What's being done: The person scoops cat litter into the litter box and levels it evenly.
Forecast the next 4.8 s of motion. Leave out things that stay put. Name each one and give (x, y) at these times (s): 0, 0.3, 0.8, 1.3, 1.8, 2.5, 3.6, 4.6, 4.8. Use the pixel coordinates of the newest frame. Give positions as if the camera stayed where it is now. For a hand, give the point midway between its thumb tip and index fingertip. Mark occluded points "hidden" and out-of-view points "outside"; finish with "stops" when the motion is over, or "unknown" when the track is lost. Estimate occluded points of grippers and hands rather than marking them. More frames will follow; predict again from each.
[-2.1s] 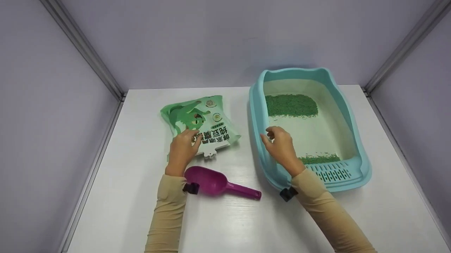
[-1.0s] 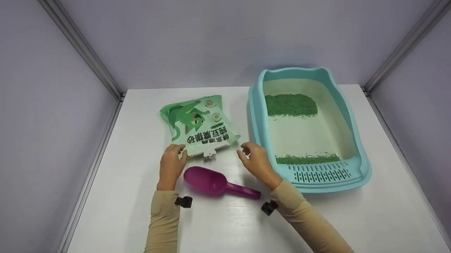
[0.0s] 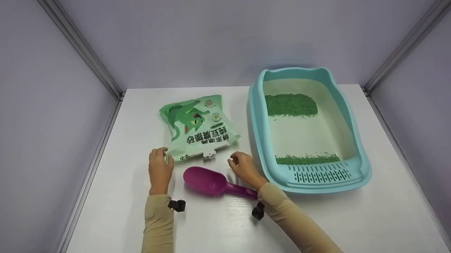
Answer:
metal bag clip: (208, 152) (208, 152) (208, 152) (208, 152) (208, 152) (208, 152) (209, 154) (215, 156) (216, 157)
right hand: (230, 158) (228, 160) (225, 159) (220, 157) (215, 156) (213, 154) (214, 157) (219, 160) (221, 160)

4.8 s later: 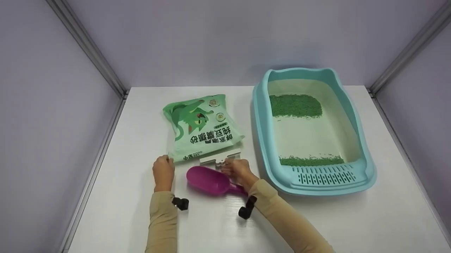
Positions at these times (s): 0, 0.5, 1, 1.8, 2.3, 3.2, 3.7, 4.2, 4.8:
metal bag clip: (220, 157) (225, 160) (230, 162) stops
left hand: (172, 158) (173, 158) (173, 158) (172, 158) (172, 158) (172, 157) (172, 158) (177, 153) (186, 148)
right hand: (225, 160) (230, 162) (235, 163) (236, 168) (236, 169) (236, 170) (235, 167) (232, 163) (226, 160)

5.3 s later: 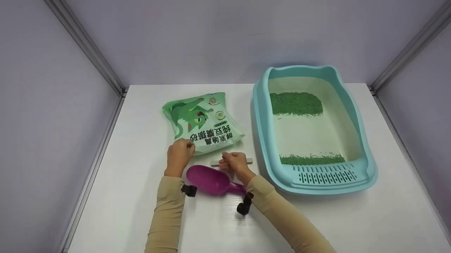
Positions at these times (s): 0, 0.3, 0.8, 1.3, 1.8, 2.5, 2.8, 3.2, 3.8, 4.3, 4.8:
left hand: (195, 145) (200, 145) (204, 148) (204, 148) (205, 149) (201, 140) (202, 138) stops
right hand: (223, 154) (221, 151) (218, 148) (218, 150) (219, 155) (219, 157) (219, 158) (220, 158) (224, 161) (228, 166) (234, 170)

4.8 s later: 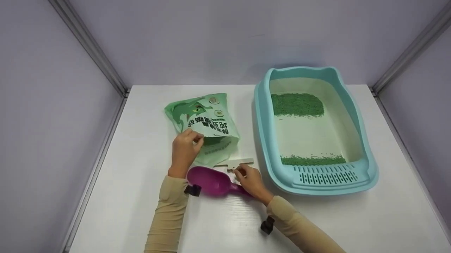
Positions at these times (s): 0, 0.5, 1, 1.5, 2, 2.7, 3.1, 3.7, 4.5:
magenta plastic scoop: (220, 183) (220, 183) (220, 183) (220, 184) (220, 183) (221, 184) (226, 186) (230, 178) (231, 169)
right hand: (235, 170) (238, 178) (241, 187) (244, 192) (243, 192) (245, 194) (252, 195) (253, 191) (251, 182)

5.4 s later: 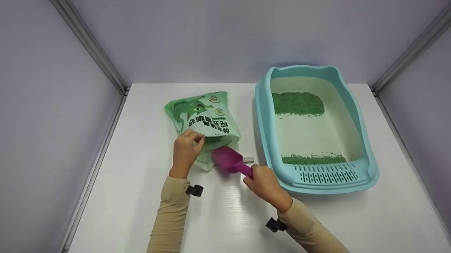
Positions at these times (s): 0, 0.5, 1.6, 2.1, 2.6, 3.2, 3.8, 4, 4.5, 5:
magenta plastic scoop: (234, 163) (234, 162) (227, 157) (226, 156) (224, 153) (222, 150) (219, 146) stops
right hand: (251, 176) (247, 171) (239, 168) (235, 165) (234, 162) (231, 158) (227, 155) (225, 155) (226, 154) (229, 161)

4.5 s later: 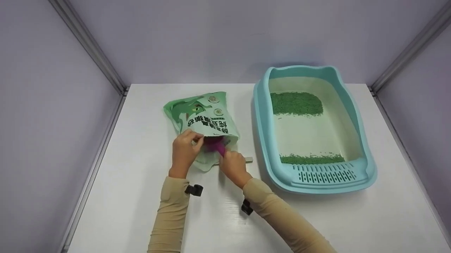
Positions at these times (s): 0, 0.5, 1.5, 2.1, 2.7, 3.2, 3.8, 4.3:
magenta plastic scoop: (217, 145) (218, 145) (216, 149) (221, 153) (224, 156) (227, 161) (230, 166) (231, 167)
right hand: (224, 155) (228, 161) (227, 164) (235, 170) (238, 172) (243, 178) (249, 184) (253, 185)

